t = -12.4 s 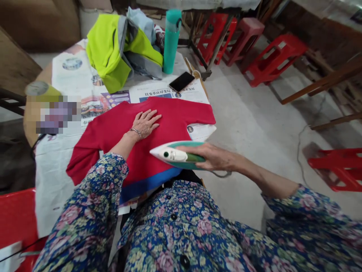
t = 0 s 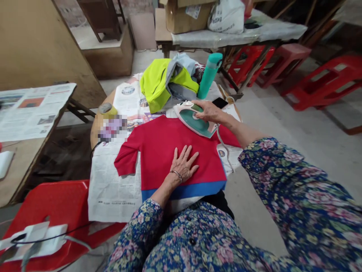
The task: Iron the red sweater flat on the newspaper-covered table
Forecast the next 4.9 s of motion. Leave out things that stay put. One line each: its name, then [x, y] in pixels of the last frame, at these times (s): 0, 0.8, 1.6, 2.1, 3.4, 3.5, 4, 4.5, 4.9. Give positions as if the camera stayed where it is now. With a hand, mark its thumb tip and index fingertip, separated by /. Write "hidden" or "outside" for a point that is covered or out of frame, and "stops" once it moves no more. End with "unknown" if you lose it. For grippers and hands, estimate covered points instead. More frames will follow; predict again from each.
green and white iron: [195, 119] [183, 163] [185, 165] [182, 165] [166, 135] [162, 139] [166, 178] [167, 190] [215, 182]
left hand: [195, 165]/[198, 153] [176, 193]/[180, 181] [180, 196]/[178, 180] [173, 188]/[177, 180] [174, 191]/[177, 183] [173, 192]/[177, 183] [144, 193]/[144, 191] [145, 189]/[139, 187] [144, 189]/[140, 186]
right hand: [195, 117]/[185, 108] [182, 160]/[168, 149] [183, 162]/[172, 150] [182, 164]/[170, 152] [162, 132]/[158, 125] [160, 137]/[154, 131] [168, 181]/[150, 170] [168, 202]/[154, 179] [216, 180]/[208, 160]

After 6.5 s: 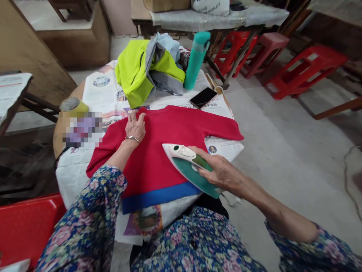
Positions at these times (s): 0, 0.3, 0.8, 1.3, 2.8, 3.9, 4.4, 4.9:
green and white iron: [191, 167] [217, 167] [187, 148] [204, 133] [220, 173] [206, 128] [221, 131] [173, 120]
red sweater with blue hem: [164, 150] [159, 158] stops
left hand: [143, 123]/[143, 113] [158, 141]/[158, 128] [183, 197]/[190, 177] [182, 195]/[189, 175] [194, 194]/[200, 181] [197, 177]/[198, 165] [202, 185]/[206, 169] [204, 190]/[208, 172]
right hand: [198, 168]/[185, 149] [219, 165]/[209, 145] [186, 143]/[175, 126] [203, 128]/[197, 120] [220, 166]/[211, 147] [206, 125]/[199, 114] [221, 128]/[213, 113] [174, 120]/[158, 111]

